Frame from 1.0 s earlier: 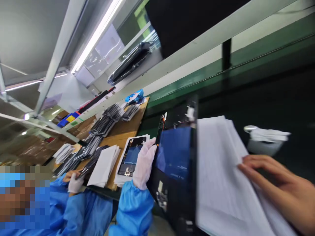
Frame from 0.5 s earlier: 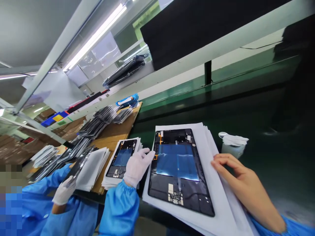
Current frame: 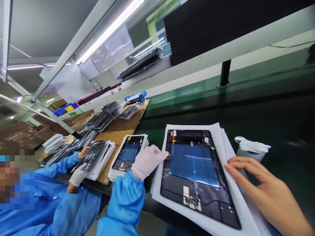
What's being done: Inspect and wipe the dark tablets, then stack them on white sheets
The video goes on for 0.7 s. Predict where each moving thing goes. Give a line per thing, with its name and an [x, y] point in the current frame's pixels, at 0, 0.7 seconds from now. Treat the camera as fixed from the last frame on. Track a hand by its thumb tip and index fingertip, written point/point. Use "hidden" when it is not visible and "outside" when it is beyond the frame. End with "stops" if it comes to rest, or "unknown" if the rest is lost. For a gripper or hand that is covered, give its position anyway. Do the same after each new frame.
dark tablet with blue inner panel: [196, 174] [184, 168]
white sheet: [199, 178] [183, 174]
left hand: [165, 153]/[160, 157] [159, 153]/[161, 148]
right hand: [228, 167]/[228, 170] [213, 161]/[212, 161]

